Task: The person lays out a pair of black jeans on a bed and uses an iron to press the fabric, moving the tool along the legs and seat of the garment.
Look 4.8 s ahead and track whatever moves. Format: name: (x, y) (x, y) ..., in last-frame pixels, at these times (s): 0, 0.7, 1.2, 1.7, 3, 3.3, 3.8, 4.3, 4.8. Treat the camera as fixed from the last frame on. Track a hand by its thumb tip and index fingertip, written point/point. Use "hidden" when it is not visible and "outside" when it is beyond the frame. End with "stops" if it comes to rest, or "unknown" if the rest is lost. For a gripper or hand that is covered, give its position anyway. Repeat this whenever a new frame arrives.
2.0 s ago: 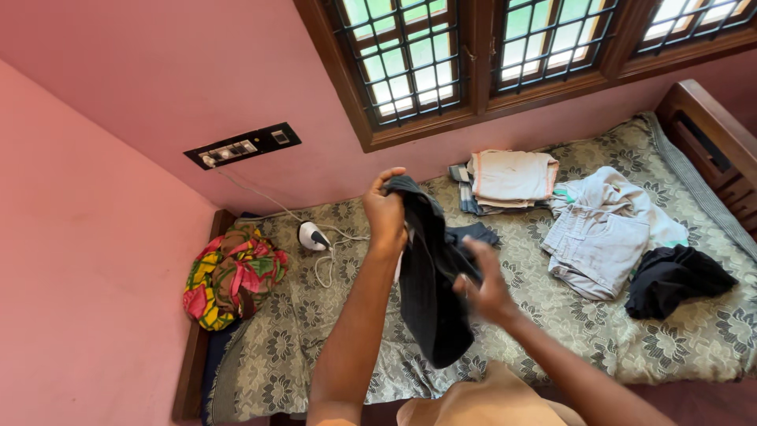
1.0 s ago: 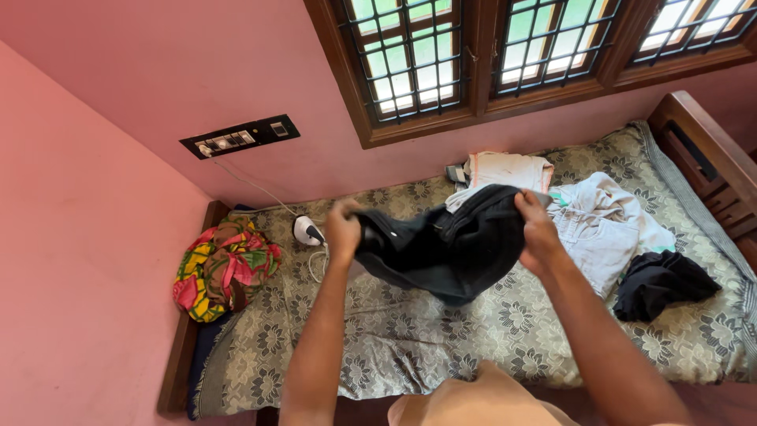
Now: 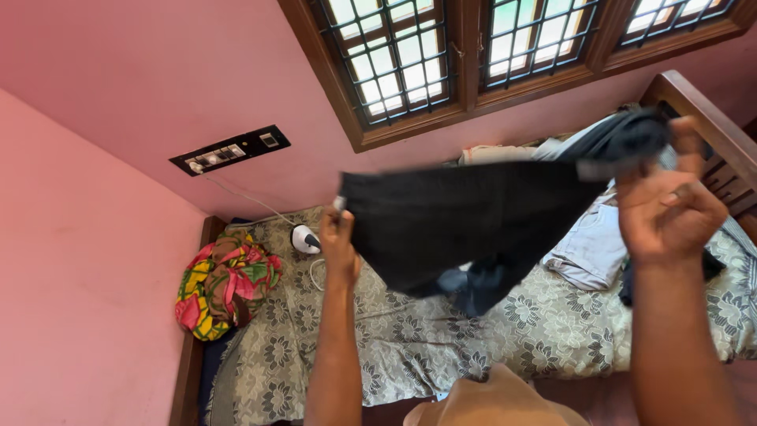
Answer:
black jeans: (473, 225) (442, 248) (454, 234) (497, 220) (504, 231) (500, 244) (510, 248) (549, 240) (570, 242)
left hand: (354, 214)/(349, 213) (399, 201)/(394, 192) (441, 226)/(431, 212) (477, 239)/(476, 229) (442, 237)/(433, 232) (453, 256)/(439, 252) (436, 281)/(434, 273) (486, 273)/(481, 256) (518, 278)/(513, 259)
right hand: (654, 182)/(662, 133) (470, 208)/(510, 171) (470, 163)/(463, 134) (516, 140)/(502, 99) (574, 130)/(555, 112) (562, 139)/(543, 122) (574, 144)/(559, 125) (627, 169)/(612, 140) (655, 167)/(653, 132)

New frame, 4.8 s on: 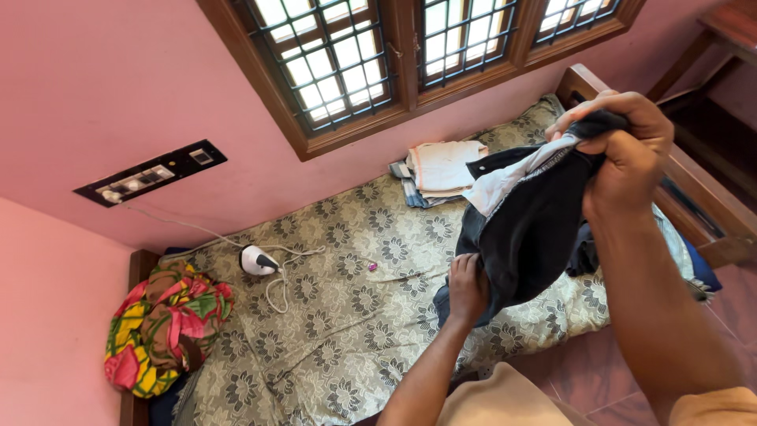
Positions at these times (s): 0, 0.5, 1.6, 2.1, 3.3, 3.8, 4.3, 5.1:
black jeans: (526, 231) (548, 227) (471, 302) (446, 323) (443, 289) (442, 295) (428, 304) (416, 311)
left hand: (484, 271)/(477, 253) (445, 262)/(445, 258) (381, 364)/(370, 370) (342, 365)/(345, 366) (337, 362)/(341, 369) (337, 352)/(341, 364) (332, 388)/(331, 386) (324, 388)/(325, 389)
right hand: (592, 154)/(586, 122) (676, 136)/(681, 108) (495, 214)/(495, 205) (423, 245)/(425, 239) (383, 289)/(387, 277) (356, 404)/(373, 399) (360, 419)/outside (362, 410)/(367, 411)

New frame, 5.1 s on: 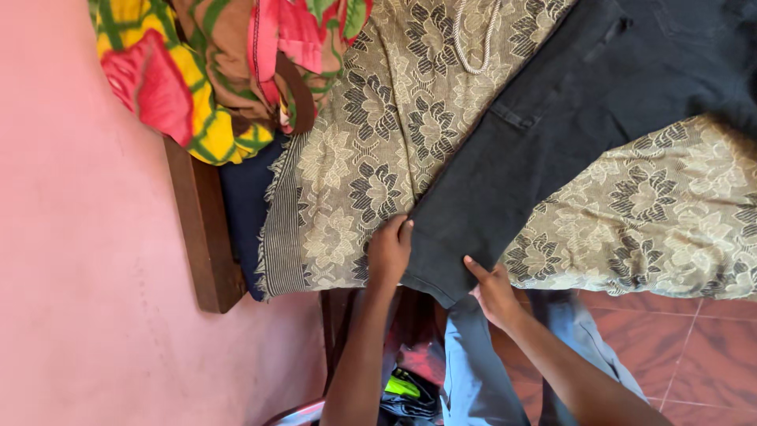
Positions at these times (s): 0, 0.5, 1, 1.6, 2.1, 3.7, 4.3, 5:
black jeans: (585, 101) (599, 97) (614, 95) (689, 80) (689, 80) (720, 89) (730, 80) (673, 76)
left hand: (414, 223)/(409, 217) (408, 225)/(399, 234) (412, 218)/(404, 221) (481, 161)/(466, 125) (643, 23)/outside outside outside (610, 44)/(581, 10)
right hand: (467, 259)/(467, 252) (492, 248)/(496, 270) (491, 156)/(479, 137) (535, 96)/(541, 66) outside outside (707, 48)/outside (610, 127)/(654, 62)

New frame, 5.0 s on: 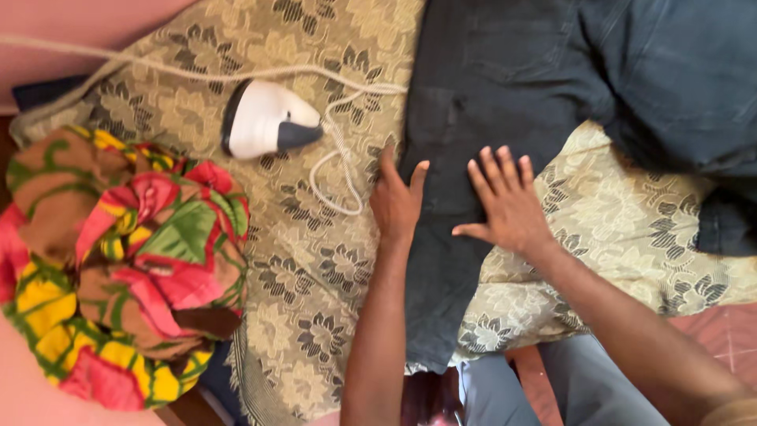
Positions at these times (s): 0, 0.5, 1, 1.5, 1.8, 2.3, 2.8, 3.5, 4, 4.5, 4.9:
white corded iron: (270, 120) (270, 120) hidden hidden hidden (446, 292) (503, 292) (400, 251) (403, 273) (423, 331) (427, 341)
left hand: (425, 168)/(389, 149) (395, 251)/(382, 248) (366, 306)/(366, 305) (405, 316)/(388, 289) (408, 318)/(387, 288) (404, 311)/(378, 287) (415, 278)/(426, 258) (375, 359)/(355, 361) (363, 355)/(363, 355) stops
right hand: (455, 239)/(463, 174) (434, 324)/(414, 269) (413, 372)/(391, 337) (399, 265)/(397, 264) unknown

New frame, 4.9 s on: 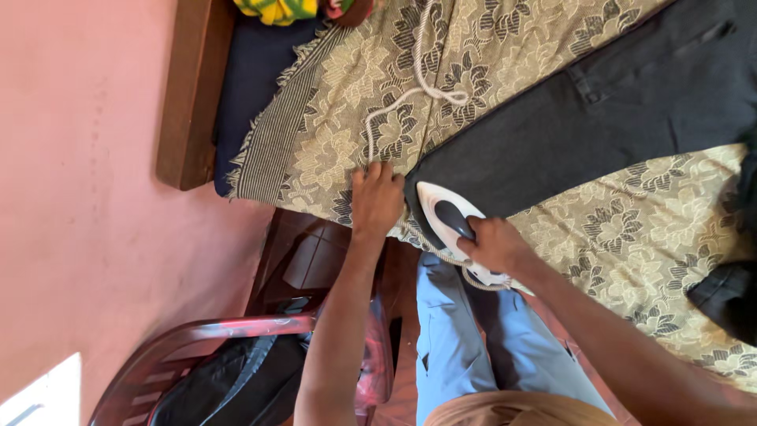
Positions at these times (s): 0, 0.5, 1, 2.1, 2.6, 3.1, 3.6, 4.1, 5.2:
white corded iron: (455, 225) (445, 208) (449, 187) (477, 187) (538, 170) (567, 177) (585, 164) (712, 117) (722, 106)
left hand: (398, 189)/(398, 182) (400, 191)/(396, 180) (401, 187)/(399, 175) (452, 218)/(448, 212) (480, 166)/(463, 137) (484, 165)/(468, 134) (496, 156)/(498, 124) (526, 205)/(542, 173) (741, 34)/outside
right hand: (460, 233)/(470, 224) (444, 219)/(458, 217) (448, 195)/(461, 202) (479, 196)/(494, 201) (543, 181)/(557, 188) (573, 180)/(571, 194) (593, 161)/(584, 181) (742, 110)/(731, 139) (728, 105)/(714, 130)

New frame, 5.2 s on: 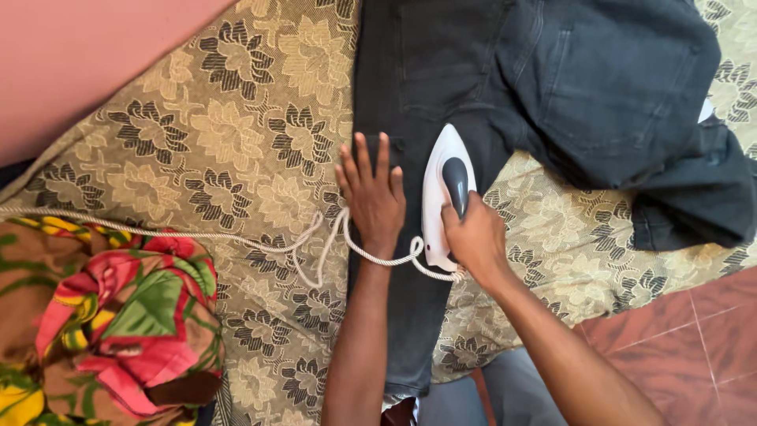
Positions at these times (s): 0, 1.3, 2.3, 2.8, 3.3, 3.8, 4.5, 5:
black jeans: (509, 106) (509, 106) (509, 106) (509, 106) (509, 106) (509, 106) (540, 85) (546, 93)
white corded iron: (450, 192) (405, 77) (404, 51) (411, 1) (461, 45) (493, 48) (509, 49) (494, 94)
left hand: (399, 167)/(383, 136) (356, 89)/(354, 84) (341, 60)/(344, 59) (351, 56)/(353, 44) (393, 113)/(363, 67) (413, 245)/(420, 256) outside (451, 21)/outside
right hand: (449, 199)/(466, 202) (404, 82)/(426, 83) (396, 70)/(417, 73) (406, 10)/(424, 23) (460, 61)/(479, 71) (487, 69)/(507, 73) (496, 74)/(488, 87) (481, 108)/(480, 123)

